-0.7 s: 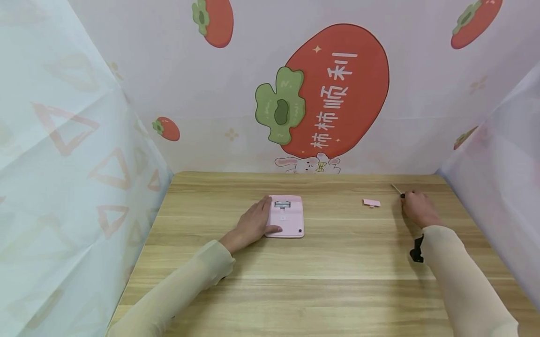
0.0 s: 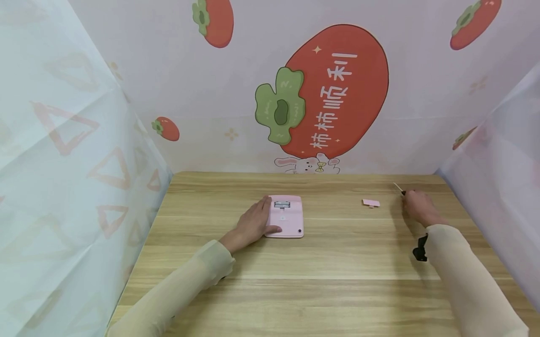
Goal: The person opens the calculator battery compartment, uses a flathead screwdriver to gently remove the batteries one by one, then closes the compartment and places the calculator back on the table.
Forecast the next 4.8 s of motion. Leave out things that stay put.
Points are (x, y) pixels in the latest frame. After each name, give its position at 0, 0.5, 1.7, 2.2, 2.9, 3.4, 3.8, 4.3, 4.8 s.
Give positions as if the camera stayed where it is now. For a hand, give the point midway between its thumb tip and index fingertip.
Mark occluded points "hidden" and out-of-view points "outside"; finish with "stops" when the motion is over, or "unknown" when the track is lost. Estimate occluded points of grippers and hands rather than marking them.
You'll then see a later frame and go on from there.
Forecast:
yellow-handled screwdriver: (403, 193) (402, 188) (385, 183) (371, 183) (354, 186) (342, 190) (332, 193) (320, 196) (309, 201)
right hand: (406, 201) (406, 194) (388, 191) (374, 190) (357, 192) (343, 196) (336, 199) (323, 202) (314, 207)

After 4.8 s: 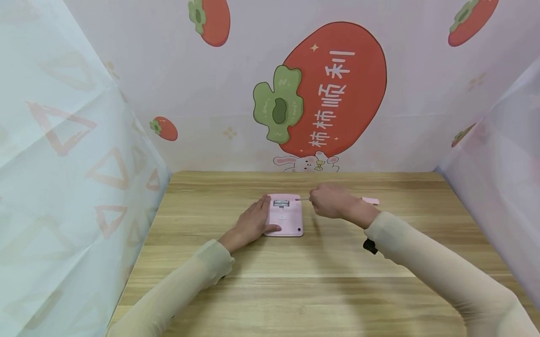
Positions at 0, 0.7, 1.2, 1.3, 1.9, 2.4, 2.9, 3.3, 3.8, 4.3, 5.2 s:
yellow-handled screwdriver: (308, 199) (302, 201) stops
right hand: (313, 205) (306, 207) (302, 207) (302, 208) (300, 208) (302, 206) (301, 208) (302, 208) (296, 205) stops

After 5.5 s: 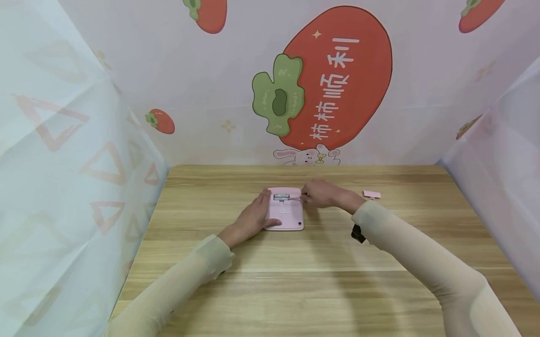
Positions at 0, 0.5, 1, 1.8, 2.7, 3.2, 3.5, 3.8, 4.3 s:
yellow-handled screwdriver: (301, 198) (295, 195) (289, 197) (302, 196) (300, 196) (304, 196) (305, 194) (309, 187) (321, 177)
right hand: (300, 201) (296, 195) (292, 197) (300, 199) (298, 200) (302, 199) (304, 197) (307, 191) (318, 183)

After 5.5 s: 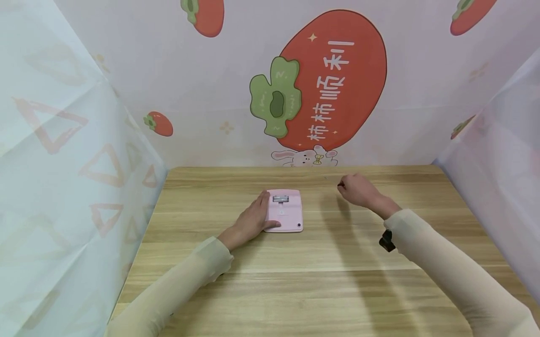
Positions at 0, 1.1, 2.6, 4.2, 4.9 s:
yellow-handled screwdriver: (339, 185) (345, 199) (342, 207) (346, 212) (346, 212)
right hand: (339, 191) (344, 203) (338, 205) (337, 194) (323, 191)

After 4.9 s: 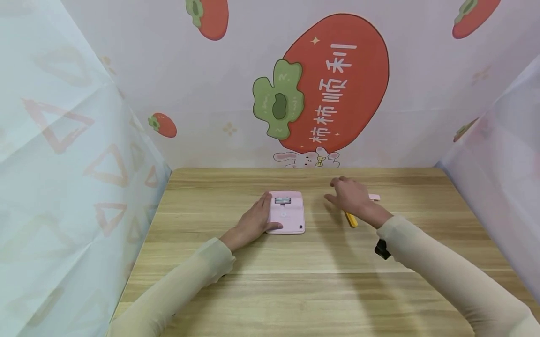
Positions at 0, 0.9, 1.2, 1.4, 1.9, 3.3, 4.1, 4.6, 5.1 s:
right hand: (325, 193) (308, 193) (299, 193) (293, 194) (284, 198) (275, 202) stops

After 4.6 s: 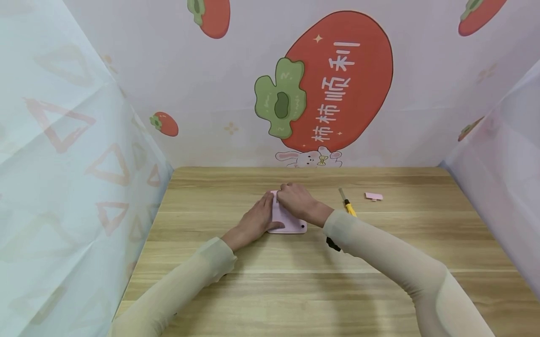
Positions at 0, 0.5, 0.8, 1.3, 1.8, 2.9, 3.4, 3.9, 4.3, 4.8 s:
small silver battery: hidden (281, 197) (285, 197) (293, 197) (305, 198) (331, 197) (344, 195) (353, 200) (357, 203) (362, 205)
right hand: (277, 200) (280, 200) (284, 198) (292, 197) (303, 196) (329, 197) (345, 197) (353, 204) (357, 206) (361, 207)

